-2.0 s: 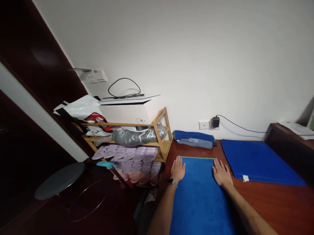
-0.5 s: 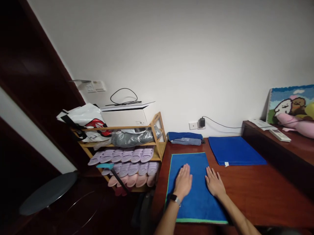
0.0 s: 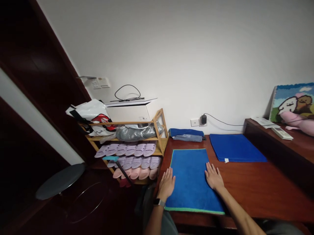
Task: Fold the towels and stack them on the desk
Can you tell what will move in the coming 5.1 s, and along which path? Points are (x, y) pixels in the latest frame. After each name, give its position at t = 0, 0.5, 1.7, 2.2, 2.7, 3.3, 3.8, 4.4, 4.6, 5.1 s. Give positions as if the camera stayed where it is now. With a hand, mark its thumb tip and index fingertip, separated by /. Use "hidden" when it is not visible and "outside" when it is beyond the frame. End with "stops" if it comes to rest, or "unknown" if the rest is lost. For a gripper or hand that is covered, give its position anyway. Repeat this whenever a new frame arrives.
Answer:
blue towel with green trim: (191, 178) (191, 178) (189, 183) (202, 189) (204, 190) (244, 183) (236, 119) (233, 143) stops
left hand: (175, 176)/(174, 167) (204, 188)/(203, 175) (200, 212)/(200, 205) unknown
right hand: (206, 170)/(207, 163) (207, 186)/(207, 176) (224, 181)/(218, 174) (253, 218)/(238, 204) (263, 221)/(253, 208) (292, 157)/(284, 154) (267, 116)/(265, 115) (265, 154)/(262, 154) (265, 157)/(261, 157) (233, 163)/(230, 156)

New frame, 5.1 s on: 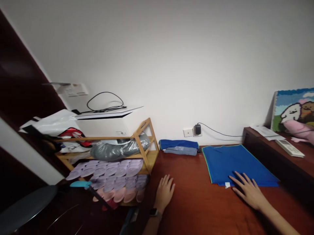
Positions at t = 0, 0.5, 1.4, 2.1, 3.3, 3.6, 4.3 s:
blue towel with green trim: (179, 144) (179, 144) (164, 136) outside outside (212, 223) (203, 209)
left hand: (173, 184)/(174, 179) (161, 184)/(162, 179) (160, 186)/(162, 179) (176, 223)/(173, 209) (58, 223)/(62, 225) (133, 171)/(134, 175) (160, 205)/(160, 192)
right hand: (236, 187)/(232, 177) (223, 167)/(220, 161) (176, 122)/(178, 119) (158, 234)/(172, 222) unknown

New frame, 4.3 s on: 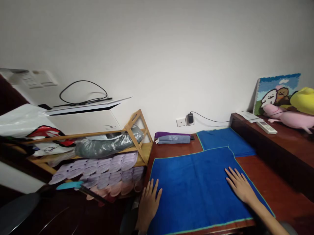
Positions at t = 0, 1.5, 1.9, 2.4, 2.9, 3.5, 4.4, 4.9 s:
left hand: (159, 190)/(157, 180) (168, 167)/(166, 160) (166, 165)/(164, 158) (167, 165)/(165, 158) (185, 167)/(185, 159) (164, 179)/(162, 170) (168, 201)/(166, 187) (155, 213)/(151, 198)
right hand: (227, 180)/(225, 170) (219, 157)/(217, 150) (199, 161)/(197, 153) (223, 155)/(222, 149) (197, 168)/(195, 159) (232, 173)/(231, 164) (226, 200)/(224, 184) (256, 206)/(250, 194)

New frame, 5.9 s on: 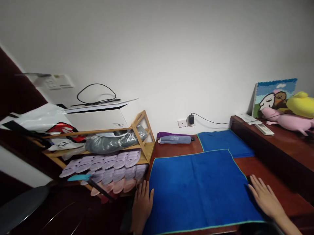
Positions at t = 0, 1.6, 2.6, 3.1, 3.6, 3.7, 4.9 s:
blue towel with green trim: (196, 187) (195, 186) (176, 190) (177, 190) (172, 197) (172, 201) (181, 214)
left hand: (151, 191)/(149, 182) (261, 205)/(267, 205) unknown
right hand: (248, 188)/(247, 178) (228, 153)/(225, 149) (157, 156)/(154, 157) (155, 162)/(155, 163) (160, 154)/(161, 156) (166, 151)/(167, 152) (255, 171)/(248, 160)

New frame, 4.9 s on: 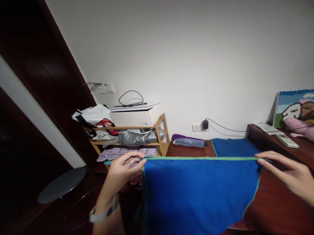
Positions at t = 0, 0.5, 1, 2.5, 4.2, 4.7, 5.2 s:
blue towel with green trim: (199, 193) (194, 181) (194, 186) (192, 189) (196, 186) stops
left hand: (144, 162)/(139, 160) (174, 163)/(177, 160) (176, 195)/(176, 183) (183, 192)/(182, 184) (183, 189)/(186, 182) (186, 190)/(185, 179) (194, 166)/(194, 160)
right hand: (265, 169)/(260, 161) (212, 163)/(210, 160) (212, 196)/(213, 185) (208, 178)/(211, 170) (210, 181)/(209, 172) (210, 186)/(212, 176) (205, 164)/(207, 158)

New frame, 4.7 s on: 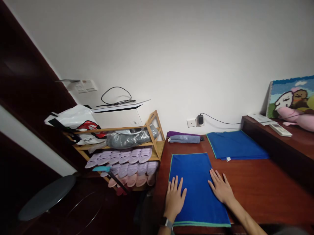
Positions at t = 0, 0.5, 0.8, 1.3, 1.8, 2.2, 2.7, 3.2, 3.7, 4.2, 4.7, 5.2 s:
left hand: (184, 189)/(182, 178) (191, 163)/(190, 157) (180, 160)/(177, 154) (184, 158)/(181, 152) (192, 157)/(191, 151) (181, 159)/(179, 154) (184, 160)/(184, 154) (177, 169)/(175, 162) (184, 171)/(183, 162) (179, 179)/(177, 170) (189, 182)/(188, 171) (177, 193)/(176, 181)
right hand: (208, 181)/(209, 171) (201, 160)/(203, 153) (201, 158)/(203, 152) (201, 158)/(203, 152) (202, 157)/(203, 151) (202, 157)/(203, 151) (202, 163)/(203, 156) (203, 162)/(204, 156) (207, 173)/(207, 165) (207, 172)/(207, 164) (209, 186)/(209, 176) (208, 185)/(209, 175)

